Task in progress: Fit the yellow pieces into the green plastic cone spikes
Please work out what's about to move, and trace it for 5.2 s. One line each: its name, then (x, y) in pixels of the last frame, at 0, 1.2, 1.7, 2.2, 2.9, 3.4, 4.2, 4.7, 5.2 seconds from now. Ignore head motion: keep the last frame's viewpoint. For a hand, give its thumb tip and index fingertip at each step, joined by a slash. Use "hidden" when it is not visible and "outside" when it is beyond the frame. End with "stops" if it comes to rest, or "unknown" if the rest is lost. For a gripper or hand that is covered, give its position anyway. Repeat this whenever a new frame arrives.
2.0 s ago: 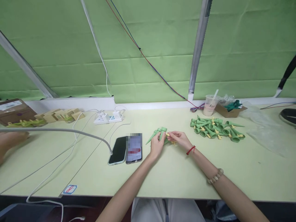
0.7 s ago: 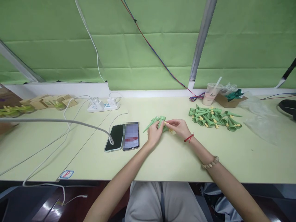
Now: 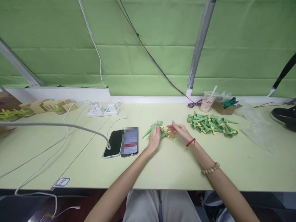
green plastic cone spike: (159, 126) (162, 131) (163, 129) (163, 127) (163, 127) (167, 128) stops
small yellow plastic valve piece: (162, 127) (165, 134) (165, 133) (165, 130) (165, 130) (168, 131) (167, 131) (166, 129) (169, 129)
left hand: (159, 125)/(162, 132) (163, 130)/(164, 134) (165, 130)/(167, 131) (163, 126)/(164, 133) (162, 126)/(165, 128) (166, 130)/(170, 128) (164, 128)/(167, 124) (164, 127)/(166, 123) (165, 128)/(168, 126)
right hand: (171, 121)/(167, 128) (162, 134)/(165, 136) (163, 133)/(162, 137) (166, 129)/(161, 136) (167, 127)/(161, 132) (167, 131)/(170, 135) (167, 131)/(166, 133) (167, 128)/(164, 131) (167, 130)/(170, 130)

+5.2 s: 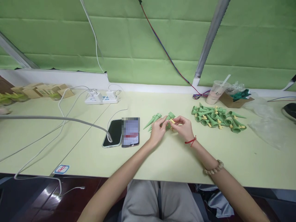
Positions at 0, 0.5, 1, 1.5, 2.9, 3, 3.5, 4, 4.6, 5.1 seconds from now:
left hand: (168, 120)/(171, 117) (168, 120)/(170, 116) (169, 120)/(171, 115) (166, 118)/(169, 114) (167, 121)/(168, 116) (167, 122)/(168, 116) (160, 122)/(164, 116) (162, 125)/(167, 116) (166, 121)/(167, 116) (166, 123)/(170, 117)
right hand: (170, 122)/(173, 122) (169, 122)/(174, 124) (170, 122)/(172, 124) (170, 119)/(167, 123) (168, 123)/(170, 123) (168, 122)/(171, 123) (167, 122)/(163, 124) (173, 121)/(172, 125) (170, 121)/(169, 123) (168, 123)/(167, 125)

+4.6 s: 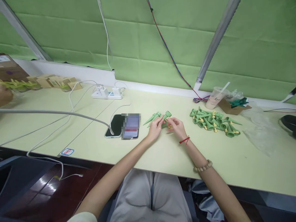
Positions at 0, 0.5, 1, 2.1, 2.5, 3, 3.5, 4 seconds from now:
green plastic cone spike: (166, 117) (169, 117) (165, 116) (166, 118) (166, 116) (152, 110) (156, 116) (156, 115)
small yellow plastic valve piece: (167, 120) (168, 122) (166, 120) (168, 121) (166, 119) (173, 120) hidden hidden
left hand: (164, 119)/(166, 115) (164, 121)/(169, 116) (161, 119)/(165, 115) (162, 121)/(165, 116) (161, 119)/(165, 114) (152, 114)/(151, 109) (157, 117)/(158, 116) (156, 117)/(158, 116)
right hand: (168, 119)/(167, 122) (166, 121)/(165, 123) (168, 119)/(163, 121) (167, 121)/(169, 122) (167, 119)/(165, 120) (171, 121)/(171, 122) (181, 117)/(182, 112) (192, 122)/(189, 118)

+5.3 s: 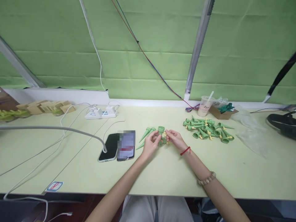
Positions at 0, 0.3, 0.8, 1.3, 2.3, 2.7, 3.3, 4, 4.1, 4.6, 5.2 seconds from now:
small yellow plastic valve piece: (165, 132) (164, 135) (164, 134) (164, 134) (165, 139) (161, 134) stops
left hand: (162, 136)/(161, 134) (163, 136)/(161, 139) (164, 136)/(162, 141) (163, 136)/(161, 142) (165, 138)/(162, 146) (162, 135)/(157, 140) stops
right hand: (166, 131)/(167, 136) (165, 133)/(167, 138) (164, 134)/(165, 139) (162, 135)/(165, 139) (163, 135)/(169, 145) (161, 133)/(162, 139) (162, 135)/(164, 137) (162, 138)/(162, 135) stops

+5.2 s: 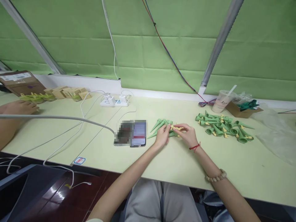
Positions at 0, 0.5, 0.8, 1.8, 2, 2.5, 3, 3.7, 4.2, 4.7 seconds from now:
green plastic cone spike: (168, 125) (169, 125) (168, 125) (164, 123) (165, 123) (169, 124) (172, 124) (172, 124) (172, 125) (174, 126)
left hand: (171, 124)/(169, 132) (172, 124)/(170, 132) (171, 124)/(170, 131) (168, 121)/(167, 129) (166, 121)/(167, 129) (170, 124)/(170, 131) (171, 125)/(171, 132) (171, 125)/(172, 123) (171, 124)/(171, 129) (173, 127)/(173, 132)
right hand: (174, 129)/(174, 127) (174, 128)/(173, 127) (174, 129)/(173, 127) (176, 126)/(175, 124) (179, 124)/(177, 123) (173, 129)/(172, 129) (174, 130)/(175, 129) (174, 128)/(175, 128) (174, 127)/(171, 130) (173, 131)/(177, 133)

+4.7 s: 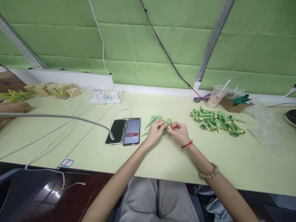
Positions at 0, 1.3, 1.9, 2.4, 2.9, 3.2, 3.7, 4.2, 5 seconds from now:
left hand: (167, 124)/(167, 129) (162, 121)/(162, 129) (166, 124)/(166, 133) (164, 121)/(163, 130) (164, 124)/(166, 125) (164, 122)/(167, 121) (166, 122)/(168, 125) (165, 121)/(168, 120) (168, 123)/(170, 123)
right hand: (167, 129)/(171, 130) (167, 122)/(163, 130) (166, 128)/(163, 133) (166, 125)/(164, 129) (164, 127)/(168, 130) (167, 124)/(165, 127) (167, 127)/(170, 130) stops

